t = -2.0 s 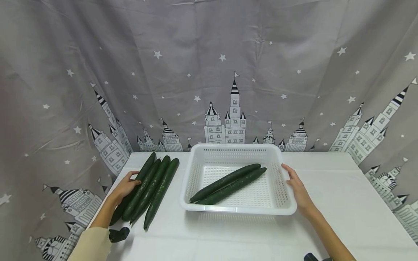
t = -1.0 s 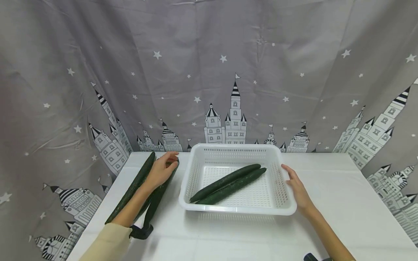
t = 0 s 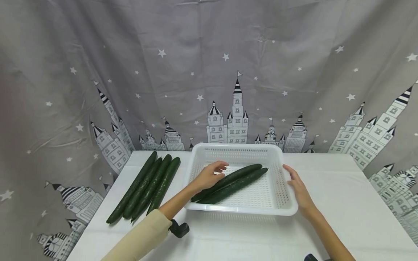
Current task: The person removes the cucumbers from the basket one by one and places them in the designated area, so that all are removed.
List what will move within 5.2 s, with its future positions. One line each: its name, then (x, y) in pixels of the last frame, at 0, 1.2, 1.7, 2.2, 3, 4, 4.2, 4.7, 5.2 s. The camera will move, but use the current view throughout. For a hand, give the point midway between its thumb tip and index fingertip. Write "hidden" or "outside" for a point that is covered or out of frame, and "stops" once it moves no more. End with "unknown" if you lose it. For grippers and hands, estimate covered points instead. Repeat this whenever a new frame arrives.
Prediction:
dark green cucumber: (226, 180) (226, 181) (225, 177) (217, 161) (167, 150) (124, 174) (122, 176) (124, 181) (128, 185)
left hand: (219, 170) (225, 176) (226, 170) (219, 152) (169, 140) (124, 160) (122, 163) (124, 168) (126, 173)

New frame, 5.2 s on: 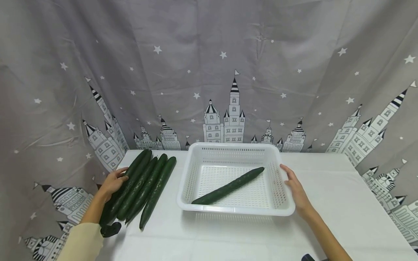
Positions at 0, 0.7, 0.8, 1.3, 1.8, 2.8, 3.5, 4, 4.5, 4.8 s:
dark green cucumber: (229, 188) (229, 188) (229, 188) (229, 188) (229, 188) (229, 188) (229, 188) (230, 187) (231, 180) (227, 168)
left hand: (121, 172) (120, 175) (120, 175) (115, 170) (143, 158) (214, 174) (227, 183) (228, 185) (228, 177) (223, 164)

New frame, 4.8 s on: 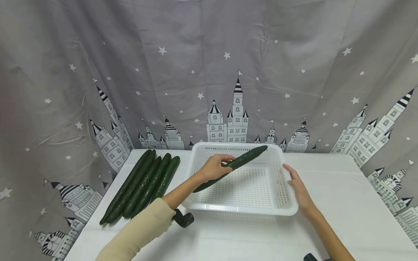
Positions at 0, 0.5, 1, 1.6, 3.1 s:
dark green cucumber: (230, 167) (200, 153) (161, 160) (125, 170) (123, 181)
left hand: (226, 164) (197, 148) (160, 152) (122, 162) (117, 173)

